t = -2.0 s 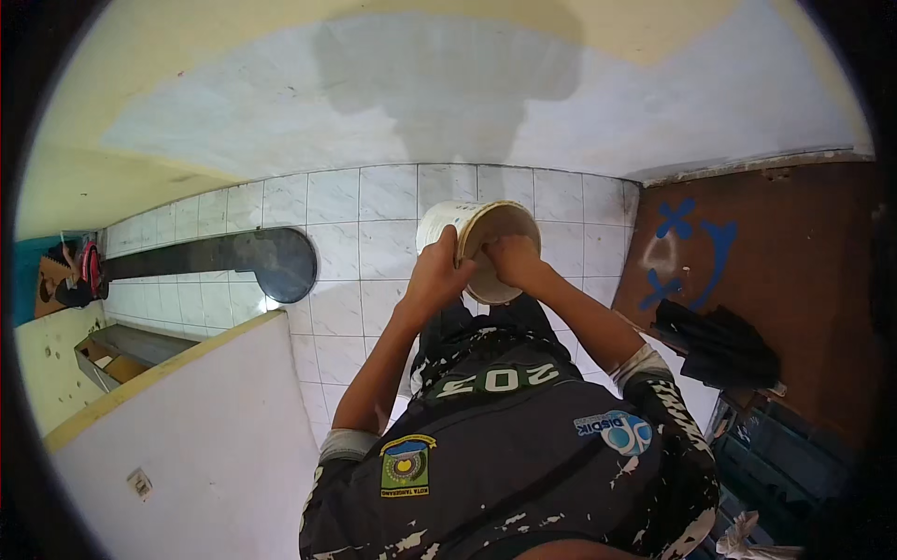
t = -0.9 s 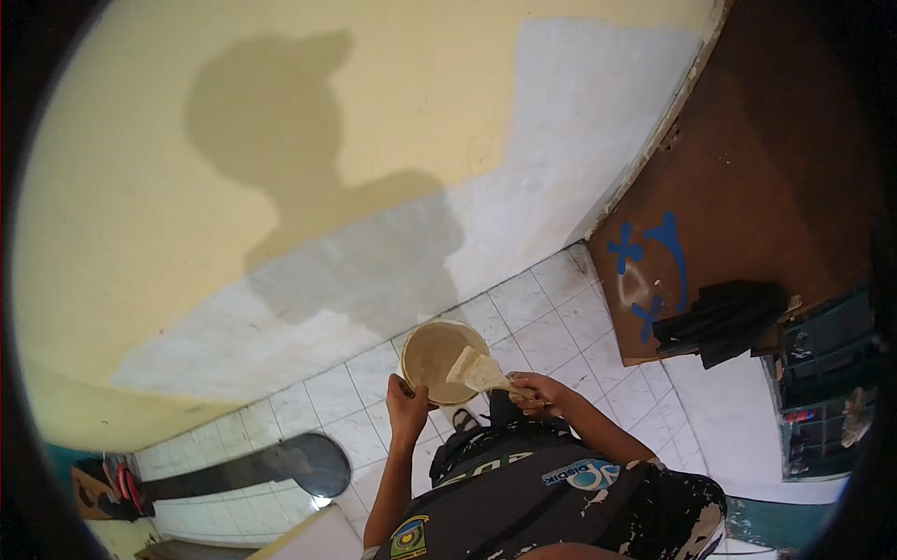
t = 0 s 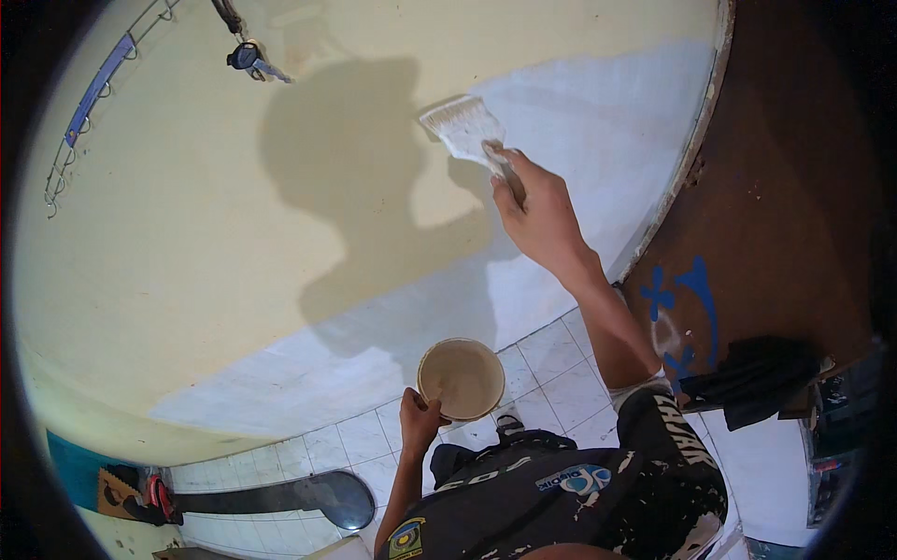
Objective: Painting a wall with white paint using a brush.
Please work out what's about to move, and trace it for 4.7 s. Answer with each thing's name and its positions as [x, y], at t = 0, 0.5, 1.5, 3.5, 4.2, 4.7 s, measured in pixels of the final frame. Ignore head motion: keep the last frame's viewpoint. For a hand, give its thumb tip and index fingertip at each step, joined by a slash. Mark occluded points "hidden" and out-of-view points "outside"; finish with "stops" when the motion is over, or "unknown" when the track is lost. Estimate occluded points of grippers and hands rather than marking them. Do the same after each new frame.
white paint bucket: [461, 379] [449, 387] [449, 374] stops
wide white paintbrush: [472, 137] [483, 184] [487, 194] [500, 271] [488, 246] [490, 258]
right hand: [498, 184]/[493, 150] [506, 227]/[501, 195] [503, 220]/[499, 203] [503, 290]/[503, 278] [494, 276]/[492, 252] [495, 273]/[496, 259]

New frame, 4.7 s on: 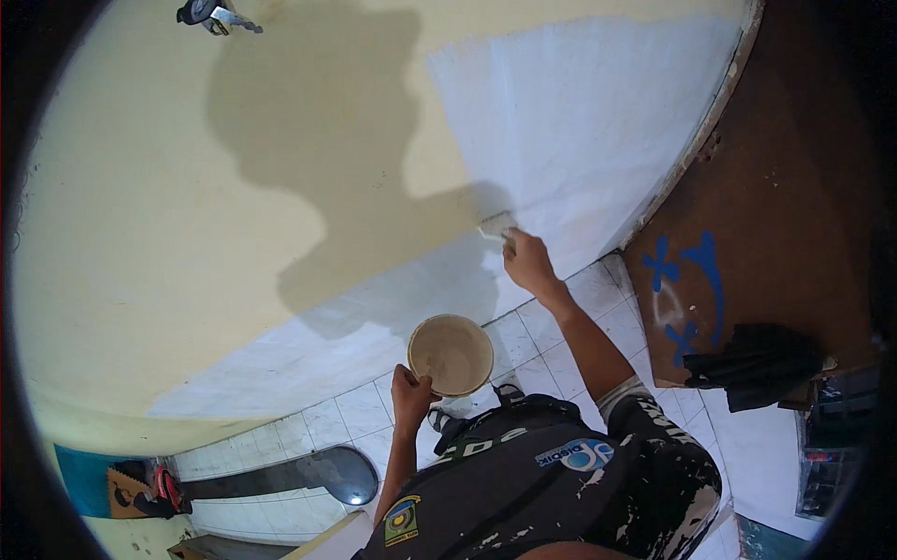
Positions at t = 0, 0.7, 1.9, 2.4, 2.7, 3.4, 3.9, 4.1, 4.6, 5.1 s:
white paint bucket: [450, 356] [452, 361] [425, 467] [419, 488] [419, 485] [418, 447] [439, 398] [450, 369] [457, 340] [421, 361]
wide white paintbrush: [500, 230] [506, 255] [446, 462] [443, 463] [442, 464] [454, 456] [472, 415] [490, 380] [487, 181] [448, 169]
left hand: [427, 376]/[416, 381] [430, 383]/[420, 387] [414, 479]/[401, 475] [407, 497]/[397, 492] [406, 493]/[395, 488] [400, 463]/[390, 463] [412, 416]/[401, 419] [423, 385]/[412, 387] [425, 362]/[414, 365] [401, 382]/[390, 385]
right hand: [506, 246]/[506, 231] [513, 278]/[513, 259] [471, 471]/[457, 461] [452, 479]/[452, 473] [457, 472]/[451, 464] [482, 467]/[474, 467] [503, 424]/[492, 423] [520, 394]/[504, 394] [509, 235]/[501, 211] [475, 216]/[465, 171]

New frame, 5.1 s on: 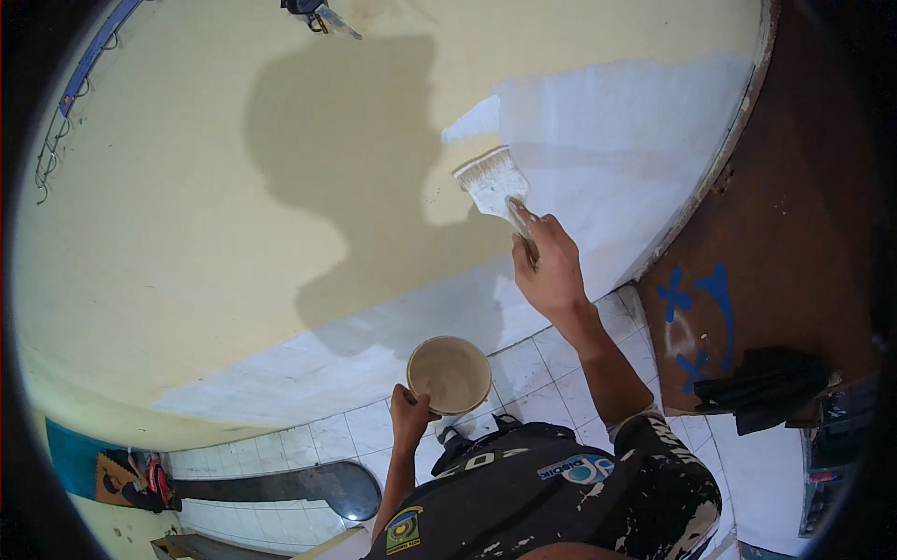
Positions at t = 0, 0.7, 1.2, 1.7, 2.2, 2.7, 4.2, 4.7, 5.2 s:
white paint bucket: [448, 375] [447, 376] [447, 376] [443, 384] [447, 379] [444, 381] [421, 409] [415, 420] [419, 413]
wide white paintbrush: [500, 192] [504, 261] [490, 162] [513, 282] [498, 206] [512, 283] [472, 170] [496, 255] [529, 77]
left hand: [427, 394]/[416, 397] [425, 395]/[414, 398] [426, 395]/[414, 399] [422, 403]/[412, 407] [425, 398]/[415, 400] [421, 402]/[412, 406] [402, 426]/[391, 428] [396, 437]/[387, 438] [398, 428]/[388, 430]
right hand: [521, 236]/[516, 194] [514, 295]/[514, 268] [514, 211]/[508, 182] [518, 313]/[518, 290] [514, 242]/[510, 222] [518, 313]/[518, 293] [501, 206]/[501, 177] [509, 286]/[508, 261] [551, 121]/[545, 94]

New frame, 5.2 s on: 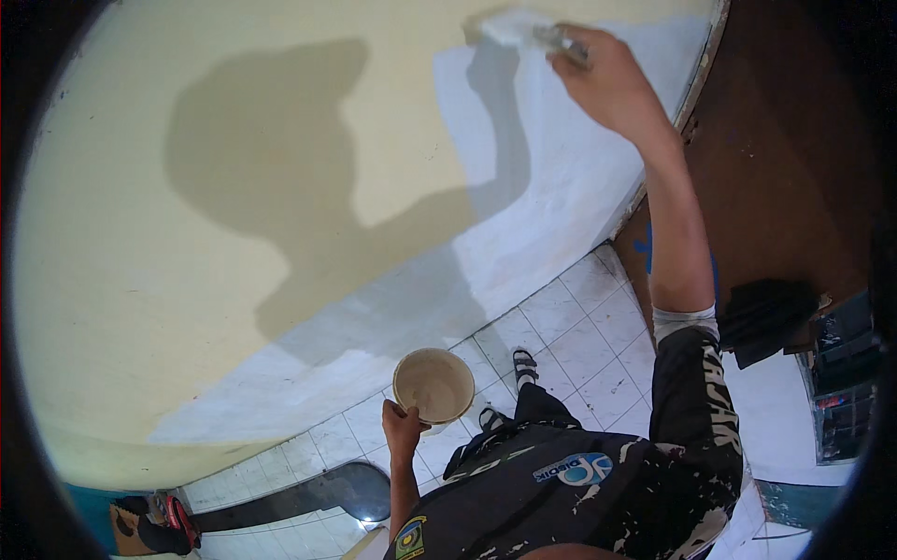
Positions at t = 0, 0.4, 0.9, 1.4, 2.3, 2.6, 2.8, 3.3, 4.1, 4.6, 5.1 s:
white paint bucket: [433, 388] [435, 383] [438, 372] [434, 383] [424, 392] [426, 400] [426, 407] [424, 416] [482, 419] [511, 426] [518, 430]
wide white paintbrush: [527, 32] [507, 201] [516, 156] [495, 212] [471, 155] [485, 252] [485, 241] [471, 144] [541, 366] [518, 421] hidden
left hand: [414, 408]/[404, 412] [415, 404]/[405, 407] [417, 394]/[406, 397] [415, 405]/[404, 409] [407, 414]/[398, 418] [407, 423]/[398, 427] [410, 428]/[400, 432] [409, 437]/[400, 441] [460, 438]/[446, 443] [497, 438]/[481, 436] [502, 443]/[487, 438]
right hand: [550, 70]/[541, 48] [518, 234]/[517, 211] [532, 170]/[526, 156] [504, 245]/[503, 219] [487, 202]/[486, 171] [494, 276]/[493, 257] [500, 257]/[499, 247] [489, 192]/[489, 164] [563, 379]/[556, 368] [539, 426]/[526, 419] [528, 429]/[520, 426]

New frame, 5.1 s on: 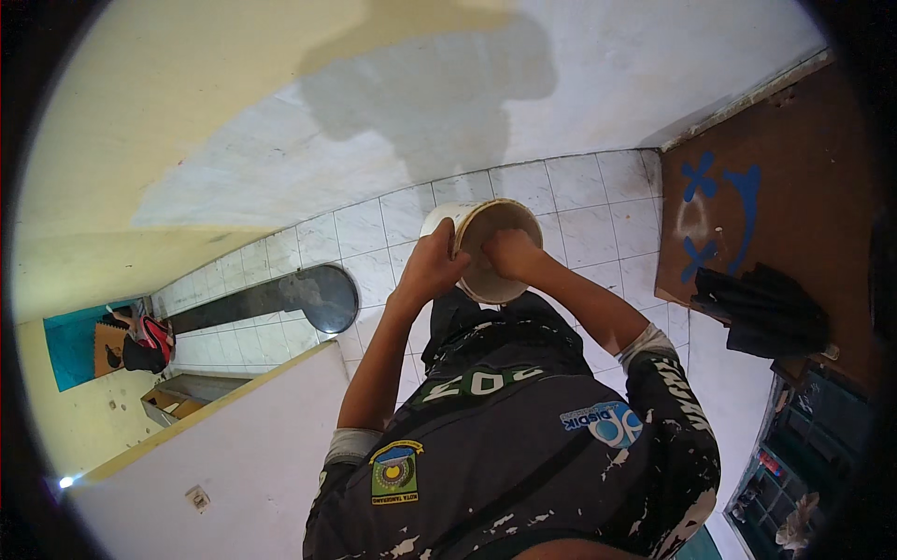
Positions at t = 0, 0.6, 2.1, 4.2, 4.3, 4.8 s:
white paint bucket: [486, 249] [495, 245] [440, 172] [380, 178] stops
wide white paintbrush: hidden hidden outside [516, 58] [509, 1] outside
left hand: [464, 255]/[450, 245] [470, 250]/[457, 240] [408, 186]/[394, 189] [352, 195]/[342, 197] [353, 194]/[343, 196] [350, 200]/[340, 204]
right hand: [500, 263]/[493, 257] [506, 258]/[503, 249] [554, 2]/outside [521, 80]/[522, 62] [519, 25]/[518, 10] [501, 23]/outside

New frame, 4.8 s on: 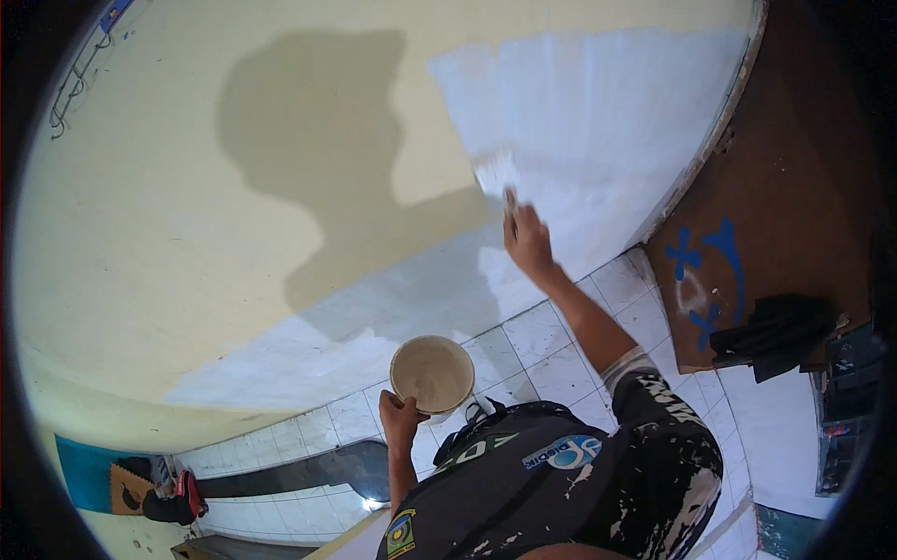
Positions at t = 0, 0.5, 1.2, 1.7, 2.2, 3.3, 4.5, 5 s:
wide white paintbrush: [499, 178] [511, 212] [523, 198] [480, 142] [478, 213] [470, 189] [488, 248] [481, 185]
right hand: [508, 219]/[507, 191] [522, 232]/[518, 216] [532, 232]/[532, 206] [498, 174]/[498, 164] [486, 248]/[486, 221] [482, 228]/[479, 202] [498, 271]/[496, 255] [496, 213]/[495, 202]

